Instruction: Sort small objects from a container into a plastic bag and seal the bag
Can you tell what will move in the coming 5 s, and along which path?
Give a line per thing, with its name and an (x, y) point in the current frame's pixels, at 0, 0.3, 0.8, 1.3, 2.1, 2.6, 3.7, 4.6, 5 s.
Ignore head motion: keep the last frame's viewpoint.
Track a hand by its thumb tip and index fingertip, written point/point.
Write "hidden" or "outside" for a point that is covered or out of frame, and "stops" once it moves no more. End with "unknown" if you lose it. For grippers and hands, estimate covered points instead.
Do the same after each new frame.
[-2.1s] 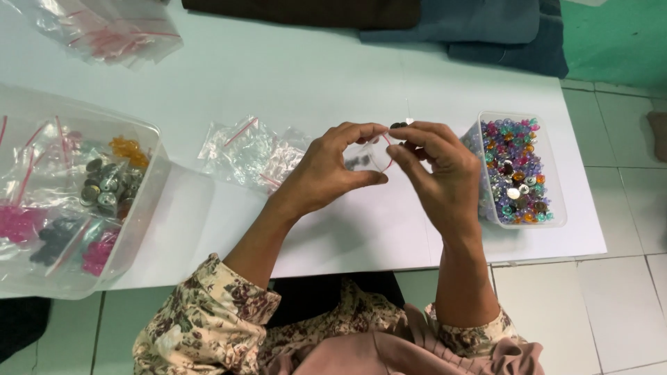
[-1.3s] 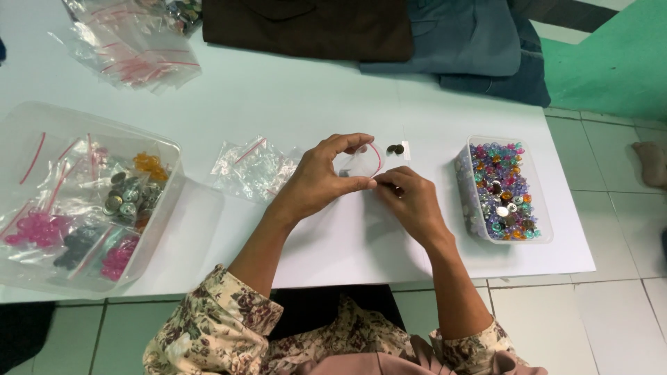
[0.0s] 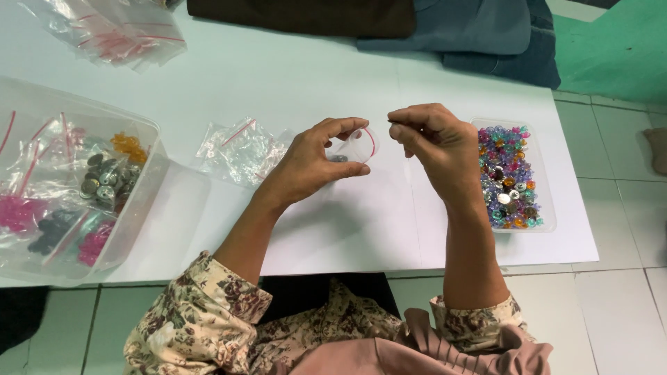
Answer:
small clear zip bag with red seal: (353, 147) (352, 145) (362, 144) (379, 139) (387, 134) (384, 133) (375, 136) (382, 145) (378, 150)
left hand: (368, 173)/(364, 124) (368, 169)/(362, 120) (365, 130)/(382, 116) (358, 164)/(362, 129) (361, 162)/(370, 134) (361, 141)/(360, 145) (361, 154)/(351, 153) (361, 149)/(353, 146) (362, 151)/(356, 150)
right hand: (394, 130)/(394, 119) (390, 126)/(391, 118) (360, 162)/(361, 147) (376, 158)/(380, 155) (381, 154)/(380, 142) (384, 153)/(385, 142) (372, 158)/(377, 152) (376, 156)/(382, 147) (374, 159)/(377, 152)

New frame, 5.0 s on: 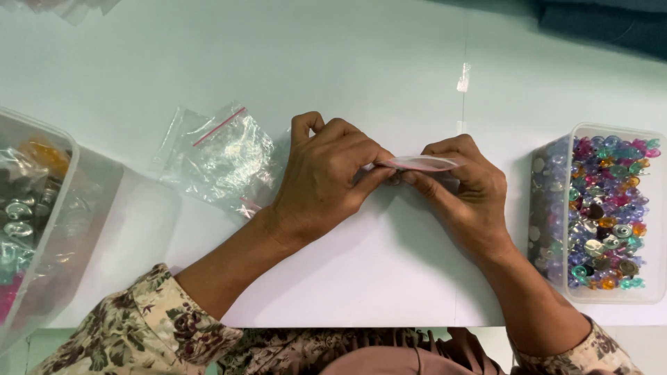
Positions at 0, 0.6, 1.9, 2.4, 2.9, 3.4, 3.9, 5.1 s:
small clear zip bag with red seal: (417, 168) (412, 166) (409, 168) (412, 175) (414, 183) (414, 184) (419, 186) (409, 176)
left hand: (393, 169)/(385, 168) (392, 184)/(381, 177) (398, 174)/(389, 170) (402, 186)/(396, 180) (406, 187)/(401, 178) (405, 190)/(401, 183) (411, 190)/(405, 180) (407, 187)/(404, 170)
right hand: (408, 176)/(414, 165) (421, 185)/(432, 164) (402, 189)/(409, 185) (424, 183)/(426, 176) (417, 193)/(422, 179) (420, 191)/(425, 179) (389, 198)/(397, 185) (423, 177)/(428, 167)

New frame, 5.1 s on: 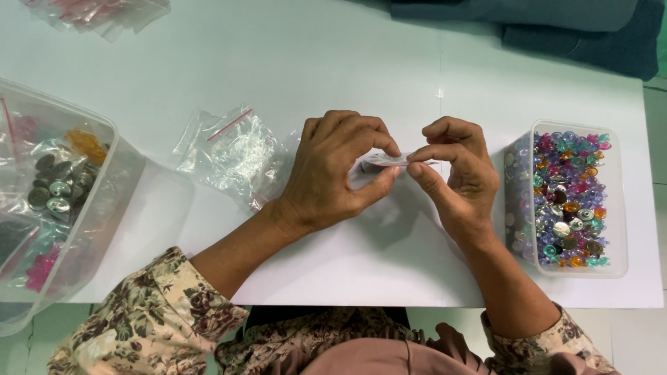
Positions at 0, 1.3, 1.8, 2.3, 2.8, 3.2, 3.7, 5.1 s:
small clear zip bag with red seal: (398, 162) (394, 156) (393, 148) (394, 150) (399, 152) (393, 150) (394, 151) (402, 161)
left hand: (396, 171)/(393, 156) (383, 148)/(385, 143) (383, 160)/(363, 161) (382, 165)/(365, 159) (383, 169)/(369, 156) (374, 170)/(366, 162) (382, 163)/(369, 157) (398, 175)/(393, 152)
right hand: (410, 164)/(414, 156) (374, 176)/(381, 165) (389, 170)/(399, 160) (394, 168)/(401, 162) (390, 168)/(399, 162) (385, 171)/(395, 166) (395, 165)/(398, 162) (412, 162)/(414, 153)

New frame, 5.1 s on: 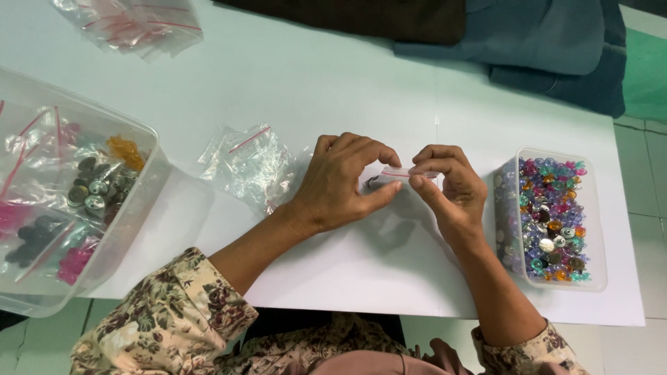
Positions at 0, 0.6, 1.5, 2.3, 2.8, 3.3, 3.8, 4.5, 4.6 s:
small clear zip bag with red seal: (402, 176) (406, 172) outside (15, 203) hidden hidden hidden hidden hidden
left hand: (399, 188)/(395, 168) (406, 181)/(404, 172) outside (44, 226)/(32, 213) (328, 242)/(331, 224) (506, 217)/(519, 201) (526, 218)/(536, 203) (549, 229)/(567, 194) (551, 231)/(575, 190)
right hand: (411, 177)/(413, 170) (421, 179)/(426, 180) outside (54, 225)/(35, 218) (398, 248)/(384, 228) (557, 263)/(557, 200) (593, 249)/(592, 207) (594, 238)/(595, 202) (607, 240)/(605, 208)

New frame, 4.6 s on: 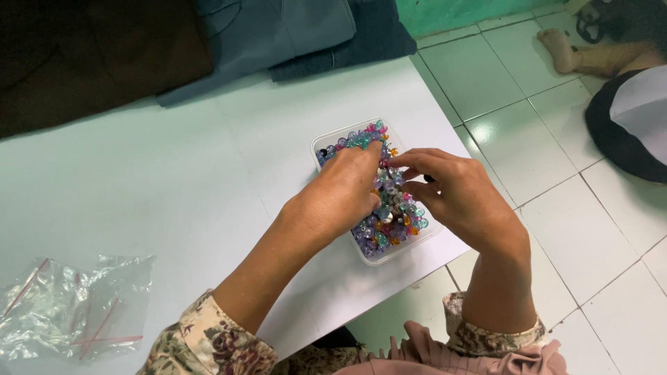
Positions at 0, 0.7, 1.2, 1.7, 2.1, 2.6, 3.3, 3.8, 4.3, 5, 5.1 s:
copper-toned metal button: hidden hidden hidden hidden (240, 225) (234, 229) (226, 235) stops
left hand: (368, 204)/(372, 156) (350, 187)/(360, 170) (355, 202)/(360, 194) (362, 203)/(359, 200) (228, 229)/(228, 232) (218, 229)/(214, 211) (358, 187)/(364, 181) (369, 190)/(370, 190) (355, 188)/(357, 188) (338, 195)/(349, 193) (337, 194)/(347, 191)
right hand: (407, 192)/(392, 164) (405, 199)/(396, 184) (387, 214)/(385, 203) (379, 204)/(382, 199) (250, 225)/(246, 222) (255, 219)/(242, 209) (398, 196)/(396, 182) (399, 201)/(397, 199) (389, 194)/(386, 188) (384, 186)/(383, 185) (382, 188)/(379, 186)

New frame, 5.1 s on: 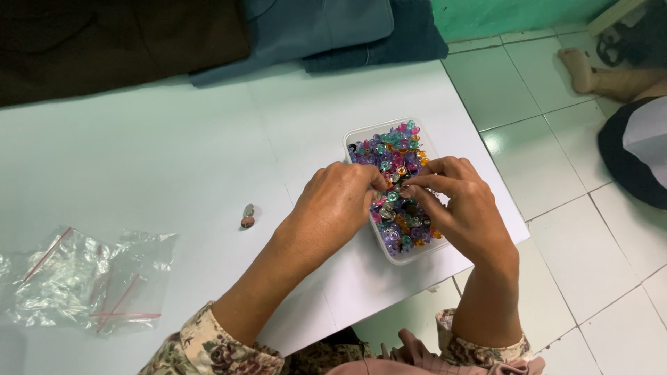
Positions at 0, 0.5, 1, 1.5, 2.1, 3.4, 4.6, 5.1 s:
copper-toned metal button: hidden (349, 204) (255, 257) stops
silver metal button: (403, 190) (372, 215) (268, 242) (265, 240) stops
copper-toned metal button: hidden hidden hidden hidden hidden (402, 205) (266, 290) (254, 297)
silver metal button: hidden hidden hidden hidden hidden (421, 209) (265, 291) (270, 284)
left hand: (366, 190)/(375, 188) (339, 206)/(348, 203) (250, 259)/(254, 249) (278, 234)/(281, 217) (384, 184)/(384, 180) (400, 202)/(391, 200) (262, 296)/(266, 290) (262, 304)/(252, 284)
right hand: (411, 188)/(406, 186) (382, 214)/(374, 206) (278, 233)/(270, 235) (308, 236)/(298, 228) (402, 182)/(396, 173) (426, 202)/(427, 202) (271, 291)/(268, 288) (277, 279)/(277, 279)

